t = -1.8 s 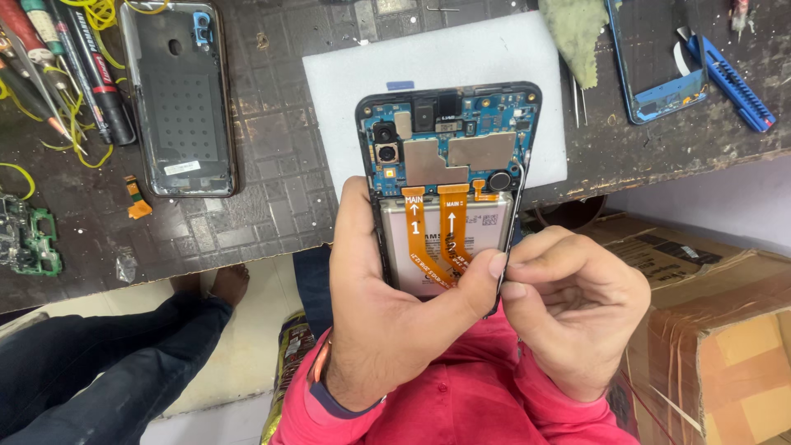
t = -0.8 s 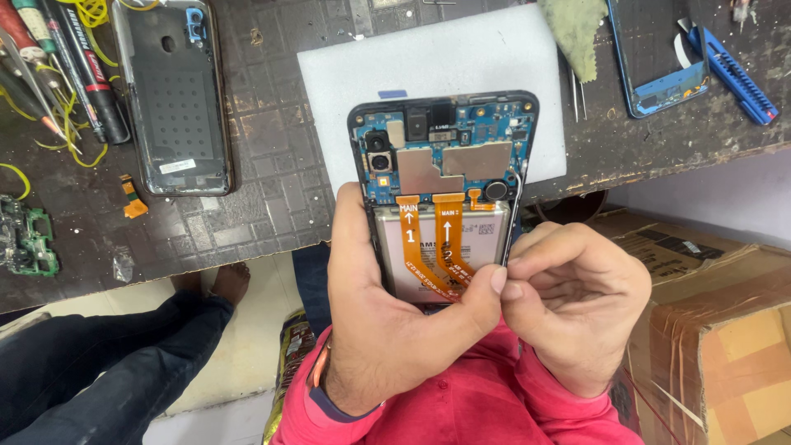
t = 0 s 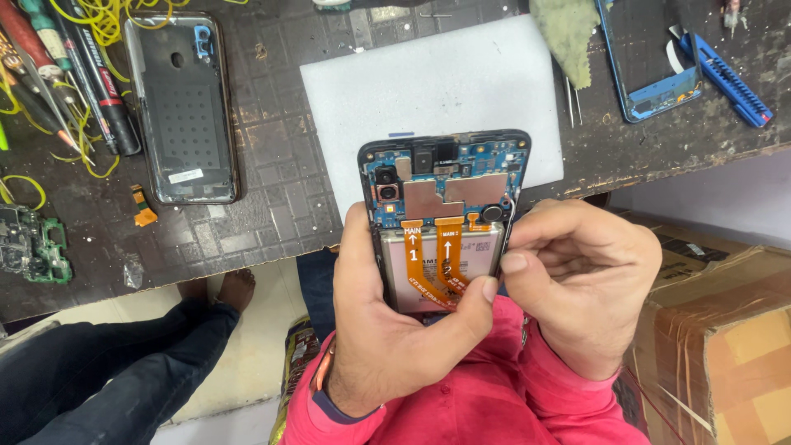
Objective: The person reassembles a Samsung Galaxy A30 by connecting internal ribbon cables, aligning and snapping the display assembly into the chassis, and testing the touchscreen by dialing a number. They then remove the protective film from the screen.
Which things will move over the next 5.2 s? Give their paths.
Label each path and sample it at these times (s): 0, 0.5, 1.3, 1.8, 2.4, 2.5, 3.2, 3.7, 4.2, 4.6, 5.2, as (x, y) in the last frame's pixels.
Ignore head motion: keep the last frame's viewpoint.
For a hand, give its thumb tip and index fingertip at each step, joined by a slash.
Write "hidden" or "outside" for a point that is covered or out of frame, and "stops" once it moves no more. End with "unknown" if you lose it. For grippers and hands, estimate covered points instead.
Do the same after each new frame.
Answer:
opened Samsung Galaxy A30 phone: (442, 225) (450, 235) (450, 233) (441, 223) (408, 208) (410, 208) (427, 226) (444, 234) (454, 240) (429, 220) (406, 192)
left hand: (488, 287)/(436, 208) (491, 296)/(444, 217) (489, 293)/(441, 215) (468, 265)/(434, 216) (454, 252)/(410, 186) (464, 256)/(413, 187) (473, 280)/(427, 203) (485, 287)/(445, 205) (492, 295)/(454, 212) (472, 269)/(435, 195) (384, 203)/(440, 134)
right hand: (508, 250)/(517, 236) (517, 233)/(523, 230) (515, 247)/(521, 226) (493, 272)/(508, 215) (483, 282)/(481, 247) (486, 280)/(481, 252) (492, 249)/(499, 238) (515, 222)/(522, 219) (530, 234)/(532, 230) (506, 214)/(511, 209) (472, 233)/(465, 209)

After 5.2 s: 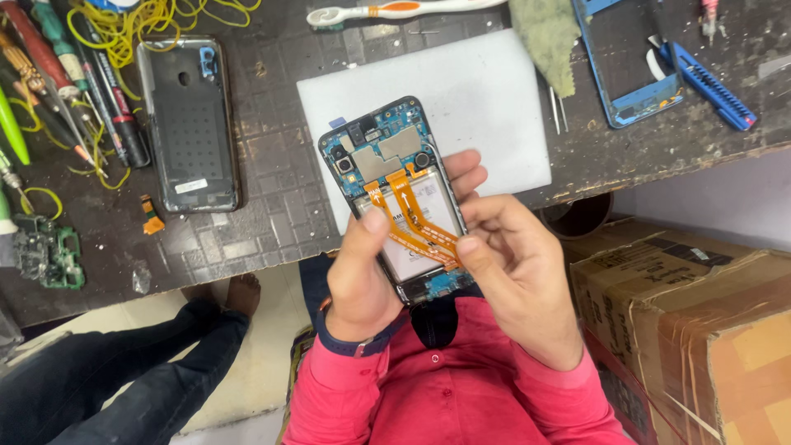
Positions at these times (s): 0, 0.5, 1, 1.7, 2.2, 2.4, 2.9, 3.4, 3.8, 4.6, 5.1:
opened Samsung Galaxy A30 phone: (398, 201) (399, 160) (400, 155) (397, 152) (397, 156) (398, 155) (410, 162) (422, 172) (430, 178) (473, 144) (475, 150)
blue phone mid-frame: (624, 49) (624, 49) (637, 26) (488, 119) (368, 156) (368, 155) (391, 160) (397, 170) (402, 174) (440, 143) (438, 149)
left hand: (374, 212)/(429, 146) (325, 153)/(417, 102) (329, 143)/(420, 98) (315, 146)/(413, 91) (327, 149)/(409, 92) (346, 143)/(409, 92) (350, 144)/(423, 97) (367, 154)/(445, 128) (384, 157)/(452, 149) (420, 180)/(446, 150) (430, 184)/(443, 155)
right hand: (464, 239)/(457, 216) (593, 116)/(686, 49) (631, 98)/(690, 40) (535, 224)/(541, 145) (400, 229)/(462, 147) (403, 229)/(456, 146) (466, 132)/(467, 110) (440, 70)/(436, 89) (446, 71)/(440, 88) (485, 37)/(477, 44) (485, 89)/(494, 65)

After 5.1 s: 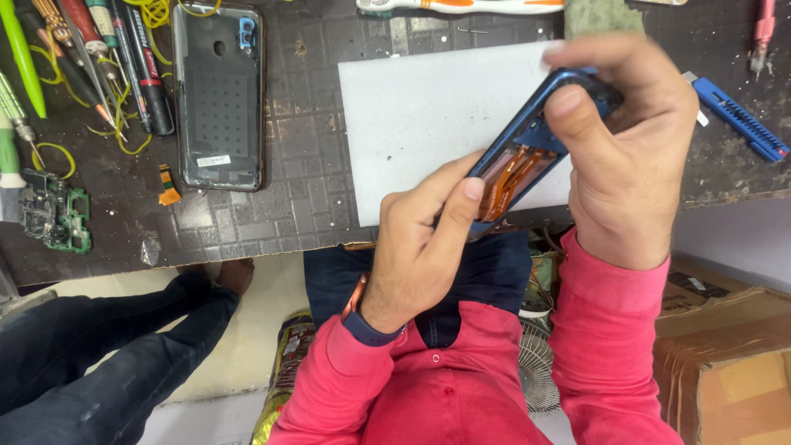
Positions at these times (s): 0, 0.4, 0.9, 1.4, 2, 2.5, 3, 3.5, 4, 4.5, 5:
opened Samsung Galaxy A30 phone: (525, 158) (535, 169) (502, 120) (547, 116) (464, 131) (477, 145) (484, 135) (477, 135) (463, 137) (461, 138) (452, 145)
blue phone mid-frame: (528, 156) (537, 165) (502, 116) hidden hidden hidden hidden hidden hidden hidden hidden
left hand: (470, 186)/(483, 158) (480, 196)/(497, 171) (481, 184)/(479, 129) (440, 133)/(440, 87) (433, 66)/(506, 58) (407, 67)/(523, 92) (407, 65)/(519, 64) (415, 73)/(433, 67) (418, 84)/(421, 93) (397, 95)/(408, 101) (376, 108)/(391, 111)
right hand: (558, 97)/(562, 73) (581, 101)/(573, 107) (469, 211)/(534, 123) (554, 168)/(546, 112) (493, 173)/(498, 128) (537, 59)/(531, 30) (539, 61)/(549, 49) (507, 39)/(514, 29) (505, 63)/(504, 37) (495, 90)/(499, 79) (499, 144)/(508, 132)

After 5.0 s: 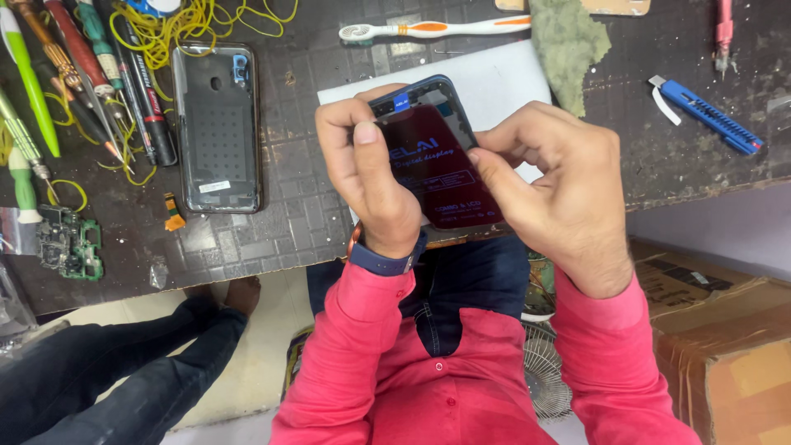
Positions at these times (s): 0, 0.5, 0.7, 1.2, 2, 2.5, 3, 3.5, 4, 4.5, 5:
left hand: (362, 125)/(376, 128) (349, 123)/(367, 125) (350, 121)/(368, 124) (363, 124)/(377, 125) (351, 117)/(369, 119) (346, 119)/(364, 123) (358, 115)/(376, 120) (373, 101)/(386, 109) (380, 91)/(388, 93) stops
right hand: (478, 152)/(486, 141) (490, 176)/(493, 161) (490, 173)/(497, 160) (485, 162)/(493, 146) (507, 188)/(507, 181) (495, 182)/(497, 142) (494, 176)/(483, 135) (495, 176)/(486, 128) (493, 169)/(479, 122) stops

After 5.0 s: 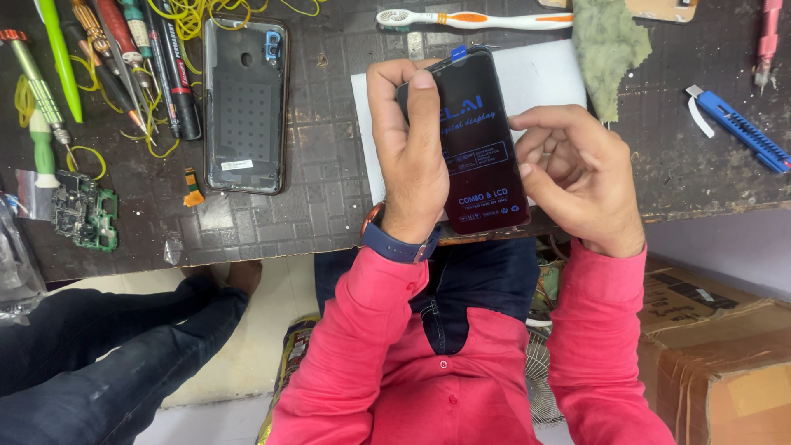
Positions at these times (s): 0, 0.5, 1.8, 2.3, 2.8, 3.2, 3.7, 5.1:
opened Samsung Galaxy A30 phone: (473, 142) (473, 142) (467, 135) (469, 136) (467, 135) (467, 138) (464, 132) (544, 146)
left hand: (421, 79)/(427, 89) (422, 79)/(428, 89) (398, 84)/(415, 91) (386, 88)/(409, 93) (389, 93)/(412, 98) (386, 96)/(409, 96) (382, 106)/(400, 110) (525, 148)/(528, 108)
right hand: (522, 164)/(518, 120) (522, 164)/(518, 121) (537, 187)/(529, 173) (544, 179)/(533, 167) (532, 174)/(531, 157) (526, 172)/(528, 117) (474, 154)/(493, 118) (521, 194)/(557, 164)

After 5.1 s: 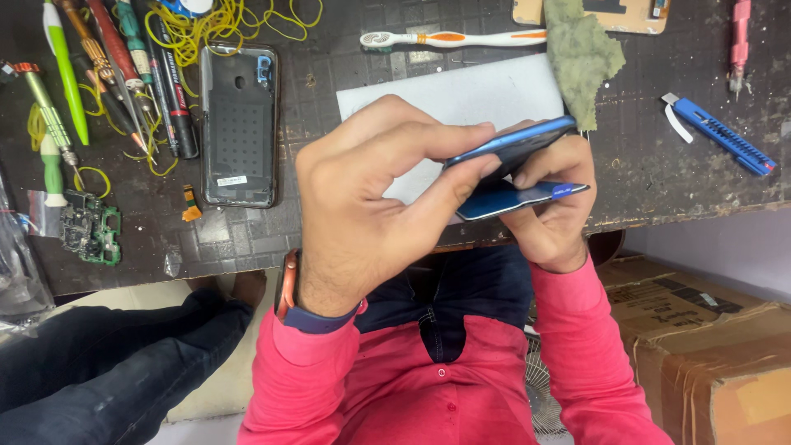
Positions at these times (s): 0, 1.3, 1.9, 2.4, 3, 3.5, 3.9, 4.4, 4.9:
opened Samsung Galaxy A30 phone: (509, 158) (510, 156) (513, 152) (511, 144) (510, 149) (511, 147) (508, 146) (460, 130) (434, 154)
left hand: (483, 162)/(479, 127) (452, 183)/(439, 154) (448, 184)/(435, 154) (443, 175)/(435, 162) (436, 189)/(433, 176) (433, 187)/(429, 159) (519, 205)/(485, 156) (463, 143)/(445, 129) (394, 85)/(441, 84)
right hand: (496, 203)/(530, 173) (503, 187)/(534, 171) (509, 190)/(539, 172) (511, 186)/(539, 170) (511, 189)/(539, 171) (510, 187)/(540, 171) (507, 187)/(535, 171) (521, 220)/(507, 139) (488, 220)/(474, 214)

